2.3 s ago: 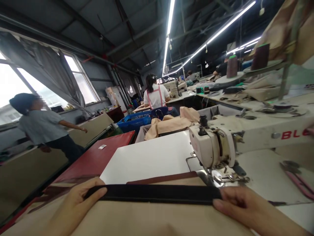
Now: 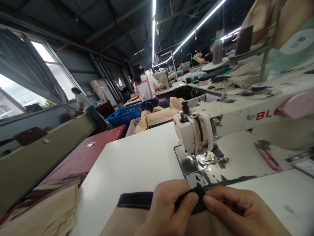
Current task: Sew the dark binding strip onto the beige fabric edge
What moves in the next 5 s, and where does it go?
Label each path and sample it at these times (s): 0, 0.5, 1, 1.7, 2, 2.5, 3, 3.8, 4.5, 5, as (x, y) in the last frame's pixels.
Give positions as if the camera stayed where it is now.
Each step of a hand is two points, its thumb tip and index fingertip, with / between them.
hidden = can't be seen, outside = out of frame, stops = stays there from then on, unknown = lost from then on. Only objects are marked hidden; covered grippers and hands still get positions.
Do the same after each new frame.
beige fabric panel with dark binding strip: (140, 220) (139, 222) (146, 215) (174, 195) (177, 192) (182, 191) (173, 209) (171, 209) (165, 207) (164, 192)
left hand: (192, 196)/(191, 204) (193, 200)/(189, 209) (192, 185)/(189, 195) (192, 163)/(193, 166) (191, 161)/(193, 164) (190, 162)/(190, 160) (167, 184)/(169, 167) (245, 231)/(239, 223) (219, 199)/(214, 203) (188, 169)/(189, 156)

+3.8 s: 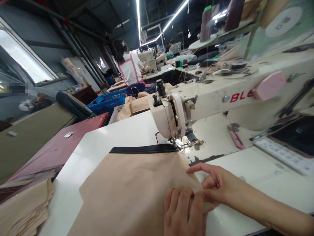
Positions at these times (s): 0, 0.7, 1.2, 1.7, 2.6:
beige fabric panel with dark binding strip: (142, 193) (136, 193) (140, 177) (136, 160) (149, 189)
left hand: (204, 205)/(201, 198) (187, 180)/(184, 182) (165, 153)/(168, 141) (160, 139)/(162, 136) (162, 186)/(173, 169)
right hand: (197, 197)/(188, 176) (219, 211)/(204, 211) unknown

